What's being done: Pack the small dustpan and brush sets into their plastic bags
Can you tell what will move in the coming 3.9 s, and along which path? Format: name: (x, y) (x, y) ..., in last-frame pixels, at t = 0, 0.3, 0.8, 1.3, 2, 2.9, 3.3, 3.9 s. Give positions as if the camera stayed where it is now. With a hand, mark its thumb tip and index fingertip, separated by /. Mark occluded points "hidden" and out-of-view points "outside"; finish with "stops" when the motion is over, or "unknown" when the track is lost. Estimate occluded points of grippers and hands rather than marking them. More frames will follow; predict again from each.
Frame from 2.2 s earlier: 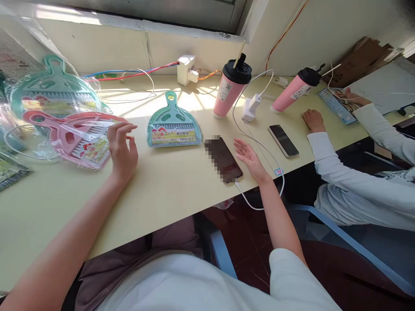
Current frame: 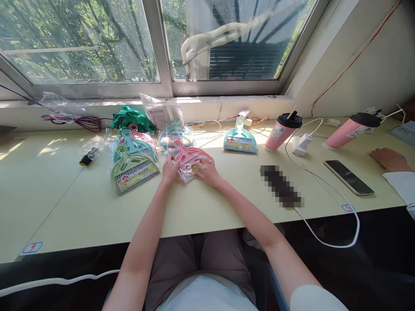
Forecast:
pink dustpan: (190, 162) (190, 163) (189, 159) (183, 156) (179, 153) (189, 156) stops
pink hand brush: (190, 163) (190, 165) (189, 160) (183, 157) (179, 154) (189, 157) stops
colorful paper label: (192, 171) (192, 171) (194, 166) (188, 163) (184, 159) (193, 162) stops
clear plastic bag: (190, 164) (190, 165) (190, 161) (184, 158) (181, 157) (190, 160) stops
left hand: (178, 160)/(176, 160) (180, 162)/(177, 161) (183, 158)/(183, 157) (170, 150)/(173, 152) (163, 149)/(167, 150) (175, 149)/(179, 151) stops
right hand: (194, 173)/(191, 167) (194, 172)/(194, 169) (196, 169)/(195, 171) (194, 168)/(193, 172) (204, 162)/(203, 152) (199, 161)/(198, 162) stops

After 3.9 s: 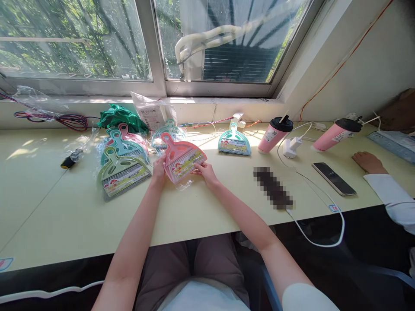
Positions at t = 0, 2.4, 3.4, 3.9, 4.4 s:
pink dustpan: (182, 160) (185, 163) (184, 166) (195, 158) (202, 143)
pink hand brush: (182, 161) (185, 164) (185, 166) (196, 158) (203, 145)
colorful paper label: (187, 166) (191, 168) (193, 167) (205, 160) (208, 151)
clear plastic bag: (184, 164) (178, 162) (171, 165) (160, 159) (107, 160)
left hand: (167, 152)/(171, 154) (148, 150)/(164, 155) (170, 160)/(165, 156) (159, 152)/(153, 148) (147, 148)/(144, 142)
right hand: (192, 164)/(193, 165) (191, 163)/(195, 162) (193, 162)/(196, 161) (205, 154)/(210, 151) (208, 152)/(213, 150)

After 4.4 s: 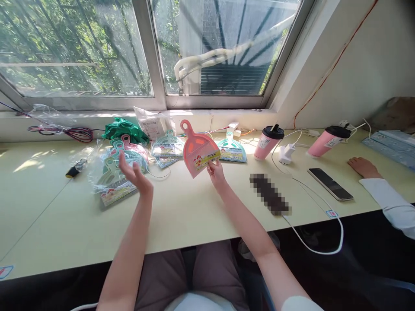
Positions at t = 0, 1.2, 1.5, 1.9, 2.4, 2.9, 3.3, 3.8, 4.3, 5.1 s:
pink dustpan: (200, 152) (195, 182) (173, 167) (174, 173) (174, 169) (193, 184) (195, 183) (194, 182) (190, 175) (184, 163)
pink hand brush: (200, 154) (195, 181) (211, 178) (226, 175) (221, 170) (195, 178) (195, 180) (194, 180) (190, 174) (184, 165)
colorful paper label: (206, 159) (213, 172) (215, 176) (215, 176) hidden hidden hidden hidden (210, 164) (199, 170)
clear plastic bag: (112, 169) (109, 181) stops
left hand: (148, 157)/(146, 152) (188, 173)/(190, 177) (163, 162)/(166, 170) (159, 168)/(152, 161) (161, 166)/(160, 168) (189, 175)/(187, 165) (188, 173)/(189, 174) (185, 171)/(186, 173) unknown
right hand: (206, 160)/(210, 158) (205, 164)/(204, 176) unknown

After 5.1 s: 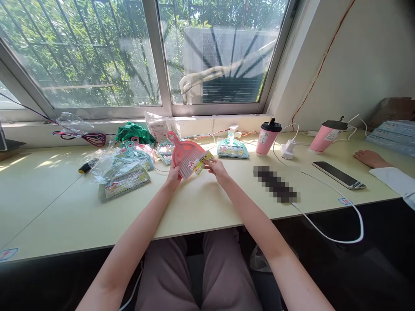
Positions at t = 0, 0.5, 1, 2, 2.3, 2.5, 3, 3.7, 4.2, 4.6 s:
pink dustpan: (187, 156) (191, 157) (192, 156) (194, 157) (200, 154) (201, 155) (198, 158) (192, 167) (190, 162) (189, 161)
pink hand brush: (187, 158) (191, 158) (192, 158) (194, 158) (200, 155) (201, 156) (198, 159) (193, 167) (190, 163) (190, 162)
clear plastic bag: (119, 165) (119, 165) (119, 165) (119, 165) (119, 165) (121, 166) (132, 165) (150, 160) (164, 158) (176, 157)
left hand: (183, 158)/(179, 153) (193, 169)/(187, 155) (193, 168)/(187, 155) (195, 167)/(190, 154) (158, 156)/(153, 149) (156, 163)/(155, 161) (168, 164)/(164, 161) (165, 164)/(168, 165) (179, 158)/(168, 146) (156, 150)/(171, 147)
right hand: (201, 160)/(204, 161) (201, 161)/(204, 161) (199, 159)/(203, 157) (196, 165)/(202, 163) (202, 163)/(207, 160) (203, 163)/(208, 160) (201, 165)/(206, 161) (199, 170)/(201, 165) (194, 168)/(198, 164) (194, 168)/(197, 165)

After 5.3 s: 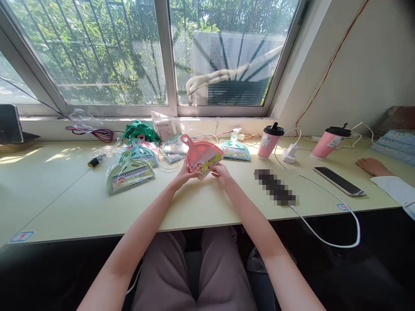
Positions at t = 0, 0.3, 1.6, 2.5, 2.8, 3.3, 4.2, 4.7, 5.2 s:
pink dustpan: (203, 157) (202, 155) (211, 146) (187, 162) (187, 165) (189, 167) (207, 155) (198, 152) (201, 154)
pink hand brush: (203, 158) (202, 156) (211, 147) (188, 163) (187, 166) (190, 168) (208, 157) (199, 154) (201, 155)
colorful paper label: (208, 164) (207, 164) (214, 155) (196, 170) (195, 174) (199, 177) (213, 165) (204, 161) (205, 163)
clear plastic bag: (202, 157) (202, 156) (211, 147) (187, 164) (187, 167) (190, 169) (207, 158) (199, 155) (201, 156)
left hand: (202, 172)/(196, 155) (200, 170)/(193, 153) (201, 167)/(205, 161) (177, 152)/(194, 154) unknown
right hand: (206, 165)/(211, 163) (209, 159)/(211, 160) (217, 151)/(219, 151) (195, 164)/(197, 162) (196, 166)/(198, 162) (199, 159)/(199, 162) (222, 155)/(219, 156) (202, 160)/(208, 154) (202, 162)/(211, 155)

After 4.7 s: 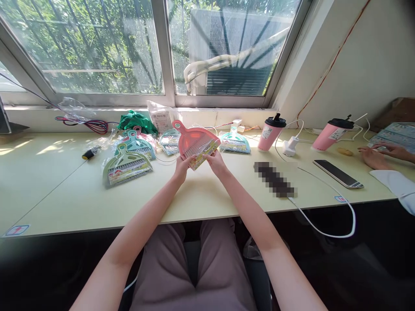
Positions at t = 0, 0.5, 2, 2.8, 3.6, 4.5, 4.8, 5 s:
pink dustpan: (196, 144) (199, 146) (198, 147) (182, 143) (184, 150) (197, 150) stops
pink hand brush: (197, 146) (200, 147) (199, 148) (183, 145) (185, 151) (198, 152) stops
colorful paper label: (202, 154) (204, 155) (204, 155) (187, 150) (188, 157) (201, 158) stops
clear plastic bag: (197, 147) (200, 148) (199, 148) (183, 146) (185, 154) (197, 154) stops
left hand: (197, 155)/(194, 152) (201, 158)/(197, 154) (201, 159)/(197, 153) (181, 155)/(180, 145) (180, 162)/(180, 158) (195, 164)/(194, 156) stops
right hand: (201, 152)/(207, 146) (200, 154)/(209, 147) (203, 151)/(209, 149) (218, 145)/(216, 142) (204, 151)/(206, 153) (217, 148)/(215, 151) (219, 145)/(217, 146) (214, 149)/(216, 141)

